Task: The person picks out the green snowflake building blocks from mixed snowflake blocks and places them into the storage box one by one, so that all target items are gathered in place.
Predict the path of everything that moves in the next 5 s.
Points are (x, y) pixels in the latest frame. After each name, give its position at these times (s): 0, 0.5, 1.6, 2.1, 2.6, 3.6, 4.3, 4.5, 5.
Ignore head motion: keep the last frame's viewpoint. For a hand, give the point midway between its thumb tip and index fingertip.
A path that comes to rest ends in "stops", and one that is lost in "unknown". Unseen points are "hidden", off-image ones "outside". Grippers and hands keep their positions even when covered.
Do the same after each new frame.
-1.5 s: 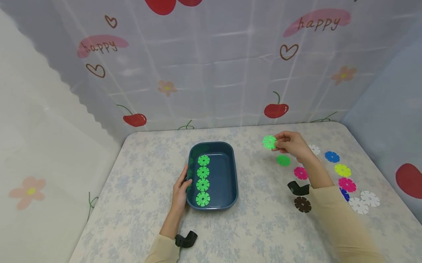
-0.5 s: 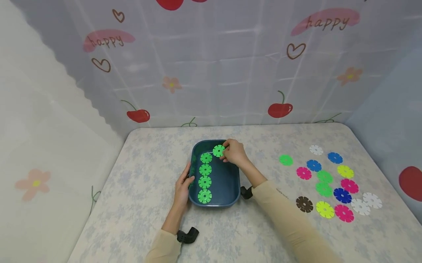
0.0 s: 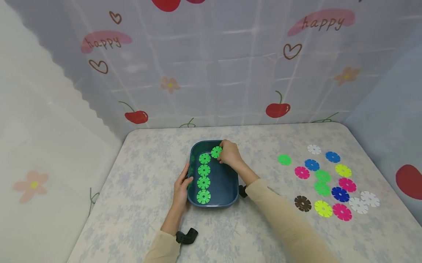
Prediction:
green snowflake block: (217, 152) (216, 154) (219, 193) stops
right hand: (222, 149) (219, 148) (217, 187) (219, 188) (219, 188) (265, 149) (286, 155) (286, 157) (286, 159)

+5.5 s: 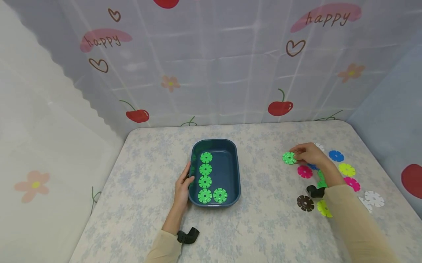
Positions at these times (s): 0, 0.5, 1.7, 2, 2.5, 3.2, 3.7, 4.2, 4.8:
green snowflake block: (289, 158) (281, 149) (219, 164) (216, 171) (218, 176) (219, 180) stops
right hand: (294, 154) (285, 145) (221, 159) (218, 164) (219, 170) (220, 175) (221, 176) (219, 174) (249, 164)

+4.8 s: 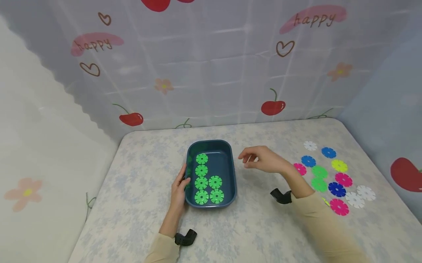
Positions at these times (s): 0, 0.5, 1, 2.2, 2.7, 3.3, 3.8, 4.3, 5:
green snowflake block: (319, 172) (319, 172) (319, 172) (319, 171) (321, 170) (315, 160) (276, 149) (227, 152) (213, 163)
right hand: (244, 164) (316, 157) (323, 167) (323, 172) (328, 169) (322, 156) (282, 145) (230, 147) (214, 157)

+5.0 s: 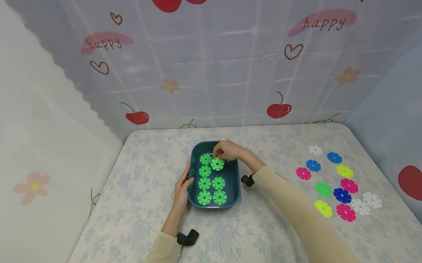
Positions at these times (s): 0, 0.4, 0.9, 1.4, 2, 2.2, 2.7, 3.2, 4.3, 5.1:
right hand: (218, 158) (219, 161) (217, 163) (218, 165) (216, 160) (217, 156) (257, 156) (321, 172) (326, 190) (326, 184)

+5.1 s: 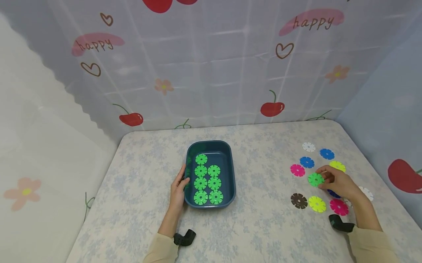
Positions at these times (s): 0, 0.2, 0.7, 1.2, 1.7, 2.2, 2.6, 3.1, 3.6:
green snowflake block: (316, 179) (315, 180) (312, 173) (276, 154) (230, 142) (215, 149) (213, 154) (212, 157) (213, 159)
right hand: (319, 180) (320, 178) (317, 169) (280, 148) (233, 137) (216, 143) (213, 147) (212, 150) (212, 152)

